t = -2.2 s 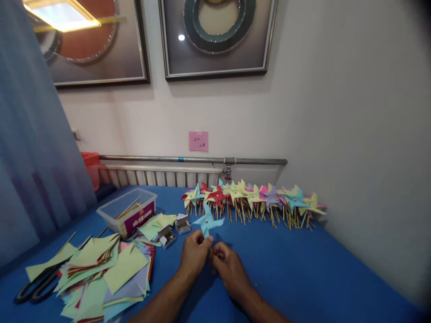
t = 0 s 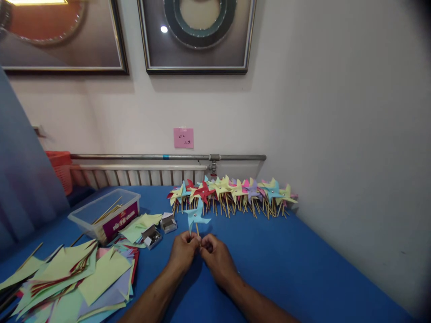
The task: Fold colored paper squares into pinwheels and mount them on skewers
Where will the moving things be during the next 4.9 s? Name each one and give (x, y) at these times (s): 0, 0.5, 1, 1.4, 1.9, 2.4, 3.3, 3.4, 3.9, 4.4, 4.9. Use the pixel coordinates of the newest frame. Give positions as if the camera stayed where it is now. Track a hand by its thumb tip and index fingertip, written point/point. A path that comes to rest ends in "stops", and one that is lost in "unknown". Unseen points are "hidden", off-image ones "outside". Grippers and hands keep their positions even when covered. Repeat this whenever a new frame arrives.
light blue paper pinwheel on skewer: (197, 216) (236, 186) (236, 189) (236, 193) stops
left hand: (205, 235)/(199, 243) (205, 242)/(201, 248) (204, 246)/(202, 252) (204, 246)/(202, 253) (204, 248)/(203, 254) (204, 249)/(204, 255) (194, 248)/(196, 248) (192, 252)/(194, 253) (100, 282)/(103, 280) (92, 288)/(97, 301) (86, 280)/(93, 282)
right hand: (200, 247)/(201, 250) (236, 208)/(232, 209) (235, 210)/(233, 211) (236, 210)/(235, 211) (235, 211)/(233, 210) (235, 210)/(234, 210) (180, 290)/(183, 300) (184, 280)/(186, 292) (188, 269)/(192, 281) stops

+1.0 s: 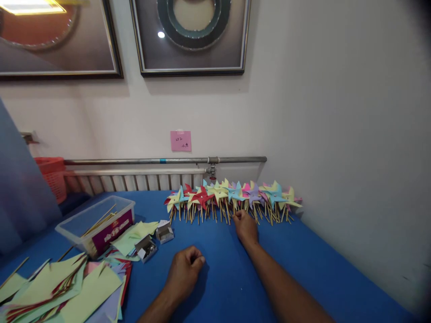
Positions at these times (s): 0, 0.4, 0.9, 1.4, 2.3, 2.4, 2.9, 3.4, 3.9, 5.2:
left hand: (202, 258)/(200, 265) (203, 258)/(200, 266) (202, 261)/(201, 267) (202, 261)/(202, 268) (191, 260)/(194, 260) (189, 264)/(191, 266) (85, 304)/(90, 300) (76, 312)/outside (69, 302)/(79, 303) (72, 302)/(78, 301)
right hand: (235, 215)/(233, 217) (236, 216)/(235, 217) (235, 217)/(233, 216) (235, 216)/(234, 216) (175, 312)/outside (179, 300)/(182, 314) (184, 287)/(188, 300) stops

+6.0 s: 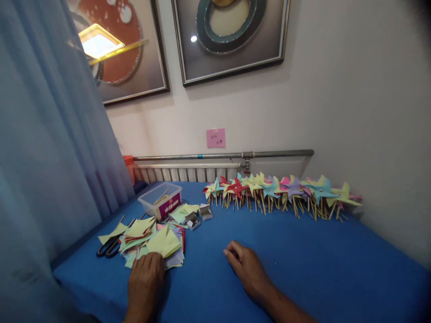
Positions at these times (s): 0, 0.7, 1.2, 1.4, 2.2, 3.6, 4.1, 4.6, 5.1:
pale yellow pinwheel paper square: (163, 241) (151, 246) (203, 226) (228, 215) (233, 224) (234, 226) (235, 228) stops
left hand: (158, 258)/(160, 264) (141, 232)/(142, 233) (199, 221)/(197, 226) (228, 227)/(232, 232) (226, 217)/(224, 223) (229, 219)/(225, 223) (228, 219)/(224, 221) (225, 223)/(229, 227) (227, 225)/(231, 230)
right hand: (224, 249)/(228, 259) (224, 248)/(228, 259) (222, 227)/(219, 233) (234, 215)/(226, 217) (235, 220)/(232, 219) (238, 218)/(235, 217) (234, 222)/(232, 221) (233, 224)/(231, 226) (236, 221)/(231, 226)

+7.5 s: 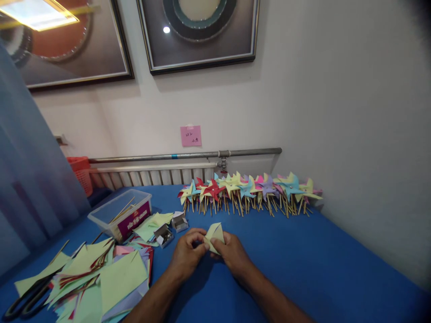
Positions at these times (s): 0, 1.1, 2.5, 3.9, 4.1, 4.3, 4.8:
pale yellow pinwheel paper square: (213, 238) (210, 238) (204, 239) (208, 242) (208, 242) (208, 243) (209, 247)
left hand: (207, 243)/(207, 247) (210, 241)/(205, 243) (202, 240)/(198, 244) (210, 242)/(205, 245) (210, 240)/(203, 245) (208, 241)/(202, 246) (205, 248)/(203, 250)
right hand: (209, 238)/(206, 237) (208, 241)/(203, 239) (211, 240)/(204, 238) (210, 242)/(212, 239) (210, 242)/(208, 233) (213, 236)/(213, 222) (215, 238)/(216, 237)

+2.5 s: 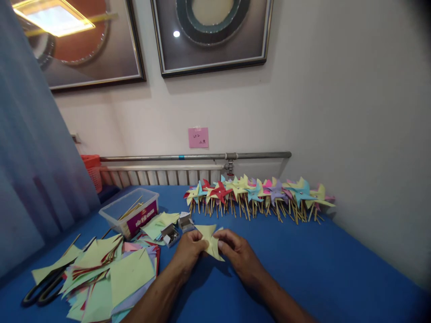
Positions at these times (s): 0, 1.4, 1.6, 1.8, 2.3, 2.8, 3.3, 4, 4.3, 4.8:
pale yellow pinwheel paper square: (211, 241) (215, 245) (215, 244) (215, 245) (216, 249) (215, 252) (217, 252) (217, 253) (212, 243) (214, 242)
left hand: (209, 242)/(205, 245) (217, 244)/(212, 247) (217, 242)/(210, 247) (215, 243)/(208, 248) (212, 250)/(210, 252) (216, 250)/(211, 252) (222, 249)/(212, 254) (218, 246)/(212, 251) (212, 236)/(205, 243) (210, 235)/(208, 240)
right hand: (218, 242)/(211, 240) (217, 244)/(218, 241) (217, 245)/(215, 235) (220, 239)/(220, 225) (222, 241)/(223, 240) (220, 244)/(219, 243) (219, 251)/(214, 244) (218, 248)/(215, 237) (217, 235)/(215, 236) (213, 238)/(211, 239)

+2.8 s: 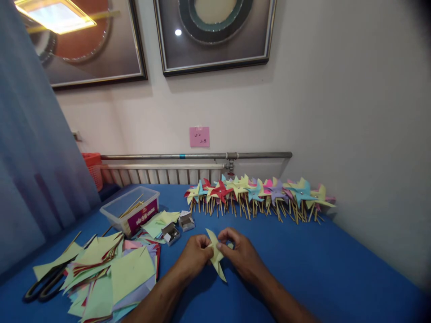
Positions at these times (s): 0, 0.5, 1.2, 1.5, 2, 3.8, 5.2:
pale yellow pinwheel paper square: (215, 251) (217, 251) (217, 252) (212, 242) (215, 241) (220, 237) (221, 240)
left hand: (216, 249)/(211, 251) (222, 248)/(213, 253) (219, 245)/(212, 250) (212, 235)/(206, 242) (211, 234)/(209, 239) unknown
right hand: (220, 243)/(219, 242) (220, 249)/(214, 243) (218, 247)/(216, 236) (217, 234)/(216, 235) (214, 237)/(211, 237) (219, 236)/(216, 235) (219, 237)/(217, 237)

